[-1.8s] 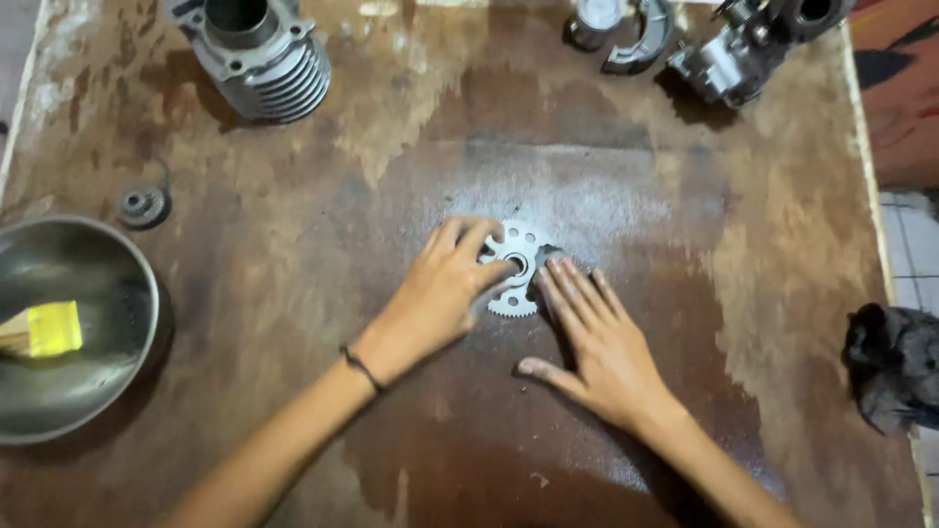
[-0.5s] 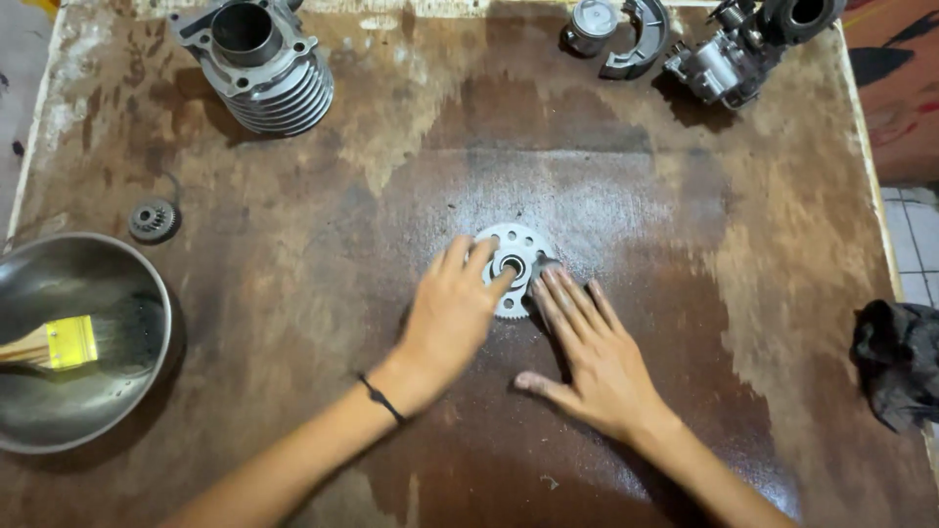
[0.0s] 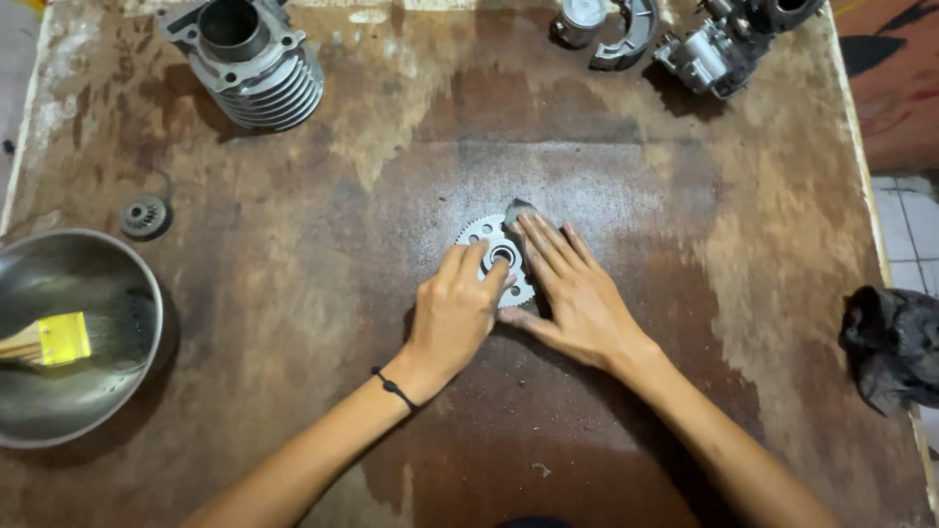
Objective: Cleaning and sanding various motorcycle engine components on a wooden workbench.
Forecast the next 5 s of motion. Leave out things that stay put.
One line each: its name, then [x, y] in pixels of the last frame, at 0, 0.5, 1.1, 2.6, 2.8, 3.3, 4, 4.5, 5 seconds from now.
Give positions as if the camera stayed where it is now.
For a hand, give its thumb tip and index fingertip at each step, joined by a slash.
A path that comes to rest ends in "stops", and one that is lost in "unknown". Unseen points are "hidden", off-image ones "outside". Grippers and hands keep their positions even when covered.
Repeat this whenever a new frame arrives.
folded dark gray sandpaper: [531, 224] [535, 234] [539, 243] [539, 230] [540, 235] [530, 213] [538, 270] [539, 253] [534, 221]
right hand: [502, 315]/[526, 221] [508, 327]/[527, 233] [521, 341]/[530, 239] [502, 312]/[528, 216] [508, 312]/[528, 222] [499, 292]/[514, 202] [498, 350]/[525, 256] [509, 337]/[525, 241] [501, 302]/[519, 209]

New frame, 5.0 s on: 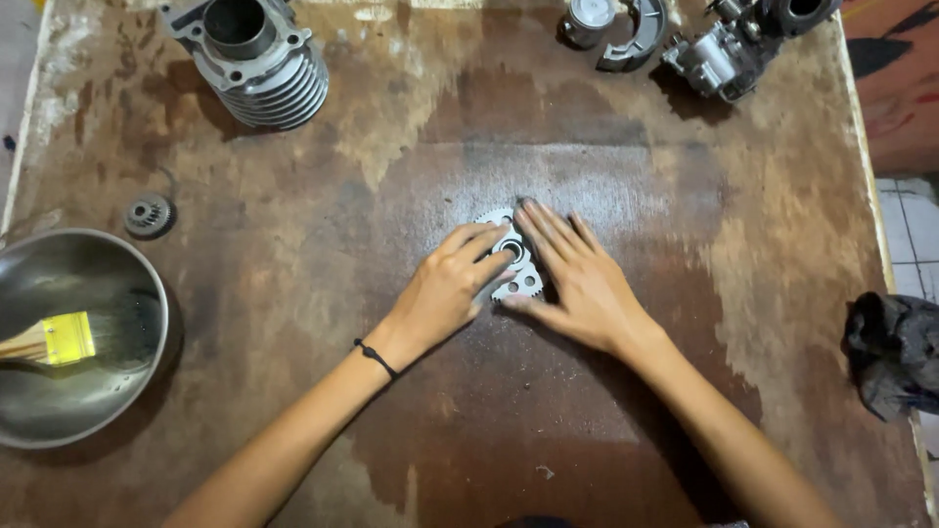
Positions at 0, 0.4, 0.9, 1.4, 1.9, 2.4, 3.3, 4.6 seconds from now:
folded dark gray sandpaper: [538, 221] [539, 227] [554, 259] [555, 263] [555, 258] [555, 243] [559, 261] [561, 260]
right hand: [504, 304]/[524, 210] [509, 313]/[527, 215] [512, 339]/[544, 245] [517, 343]/[541, 247] [513, 337]/[544, 243] [513, 321]/[542, 227] [509, 350]/[546, 244] [512, 349]/[547, 243]

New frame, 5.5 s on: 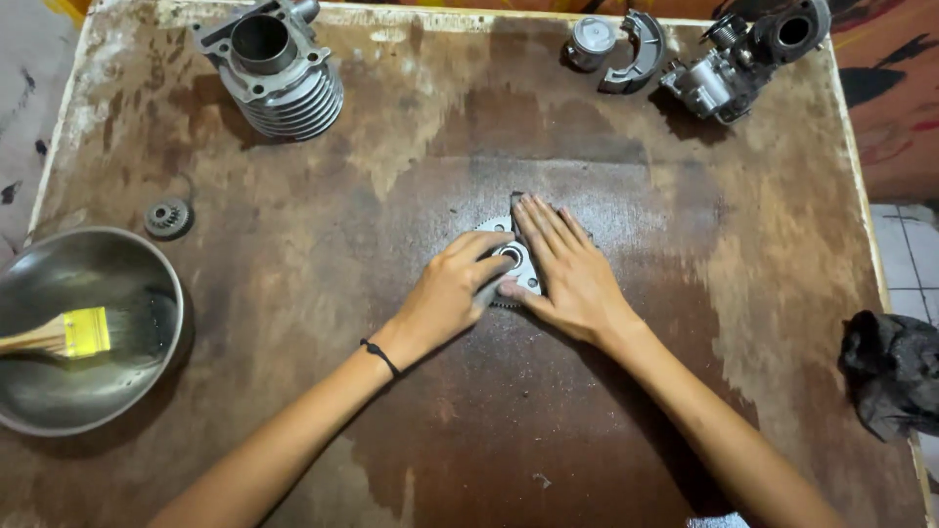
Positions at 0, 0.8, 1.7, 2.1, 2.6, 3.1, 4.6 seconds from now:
large silver gear with holes: [509, 260] [508, 257] [502, 256] [500, 257] [499, 259] [499, 243] [499, 251]
folded dark gray sandpaper: [540, 219] [552, 287] [557, 286] [553, 282] [554, 268] [548, 285] [539, 224]
left hand: [499, 284]/[508, 264] [507, 278]/[505, 260] [503, 277]/[499, 257] [502, 277]/[499, 255] [501, 280]/[501, 258] [497, 262]/[500, 237] [491, 271]/[497, 250]
right hand: [500, 288]/[524, 202] [508, 366]/[538, 272] [503, 353]/[533, 257] [491, 340]/[534, 258] [507, 318]/[526, 241] [500, 337]/[528, 258] [491, 287]/[512, 203]

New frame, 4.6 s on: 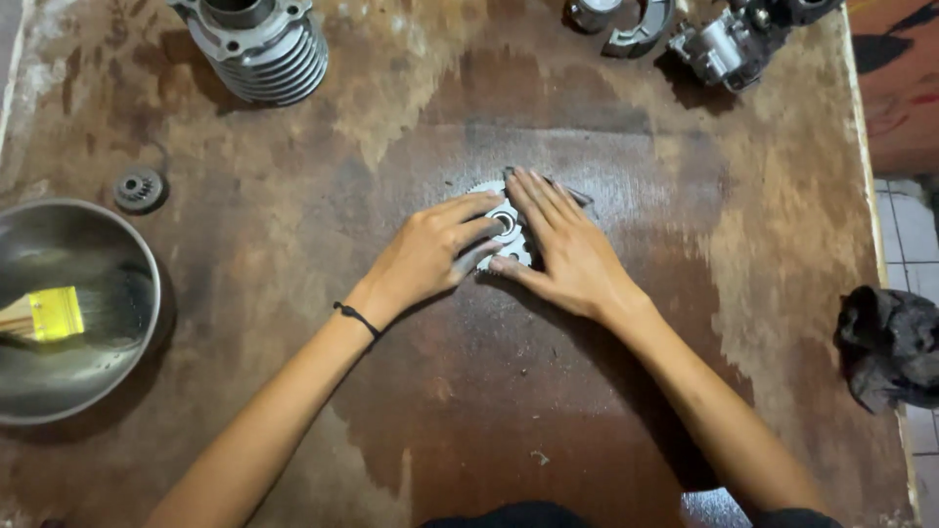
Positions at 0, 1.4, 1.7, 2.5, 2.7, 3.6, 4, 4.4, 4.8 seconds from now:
folded dark gray sandpaper: [543, 198] [567, 256] [566, 237] [565, 226] [566, 263] [521, 208] [526, 219] [537, 227] [534, 222]
left hand: [491, 247]/[498, 225] [496, 243]/[499, 219] [498, 241]/[497, 219] [498, 248]/[505, 226] [488, 248]/[505, 225] [499, 258]/[481, 170] [497, 251]/[475, 165] [500, 259]/[475, 169] [516, 261]/[473, 171]
right hand: [492, 264]/[514, 176] [510, 339]/[535, 230] [499, 316]/[532, 211] [491, 295]/[538, 194] [499, 327]/[535, 232] [485, 238]/[493, 184] [479, 270]/[493, 194] [483, 280]/[500, 203] [543, 245]/[524, 202]

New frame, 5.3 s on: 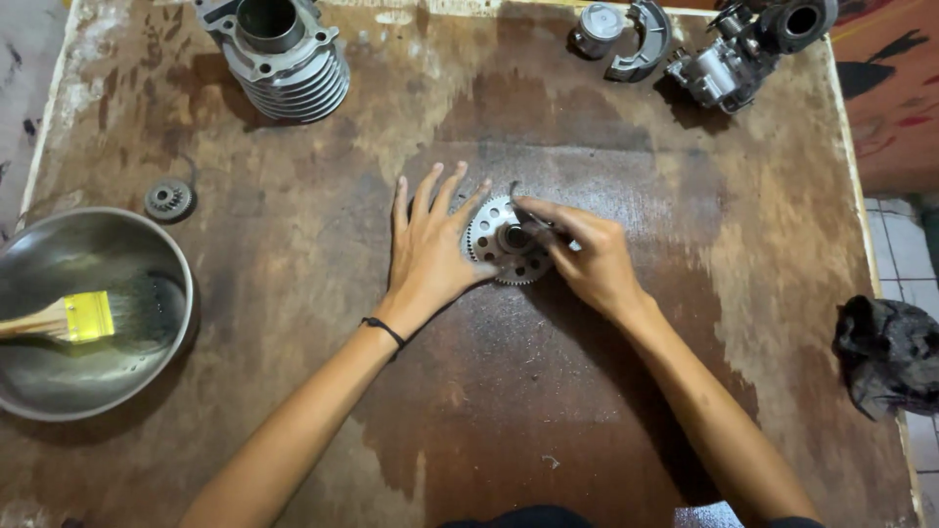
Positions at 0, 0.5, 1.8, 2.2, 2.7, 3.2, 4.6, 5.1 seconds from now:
folded dark gray sandpaper: [537, 221] [547, 248] [524, 218] [523, 221] [529, 217] [528, 234] [527, 211] [523, 215]
left hand: [502, 276]/[485, 186] [523, 273]/[482, 187] [519, 266]/[482, 183] [515, 272]/[489, 189] [511, 264]/[491, 186] [506, 265]/[491, 185] [504, 254]/[480, 179] [506, 266]/[478, 180]
right hand: [535, 232]/[521, 203] [566, 278]/[552, 250] [535, 263]/[514, 211] [515, 271]/[516, 224] [484, 268]/[510, 204] [477, 308]/[507, 221] [476, 264]/[506, 190] [503, 243]/[503, 199]

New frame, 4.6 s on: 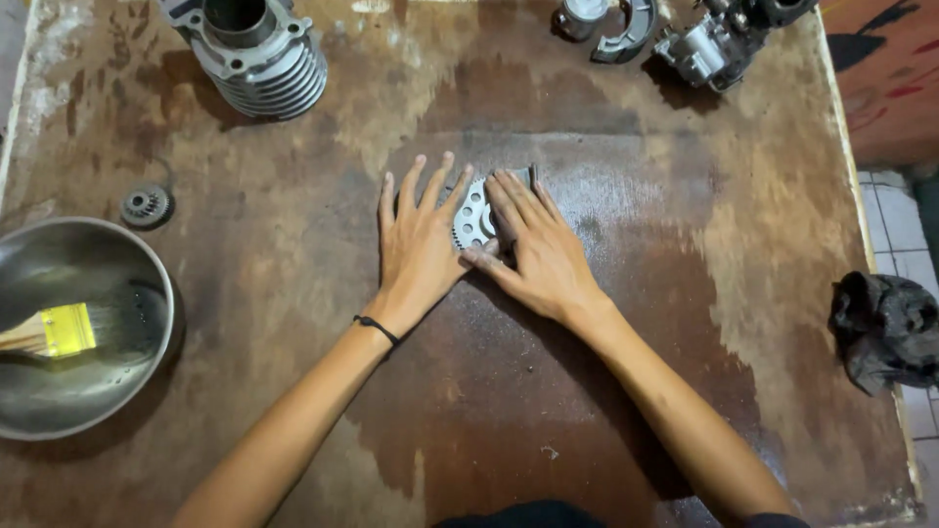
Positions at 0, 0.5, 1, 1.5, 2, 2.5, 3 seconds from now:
folded dark gray sandpaper: [516, 198] [512, 202] [514, 195] [514, 205] [529, 197] [522, 205] [523, 233]
left hand: [495, 243]/[466, 167] [497, 255]/[464, 168] [501, 252]/[461, 169] [506, 252]/[459, 168] [505, 248]/[469, 173] [507, 252]/[474, 176] [503, 255]/[486, 186]
right hand: [466, 256]/[493, 177] [493, 233]/[491, 187] [498, 227]/[490, 182] [502, 237]/[492, 197] [518, 226]/[505, 186] [510, 234]/[505, 197] [506, 278]/[504, 227]

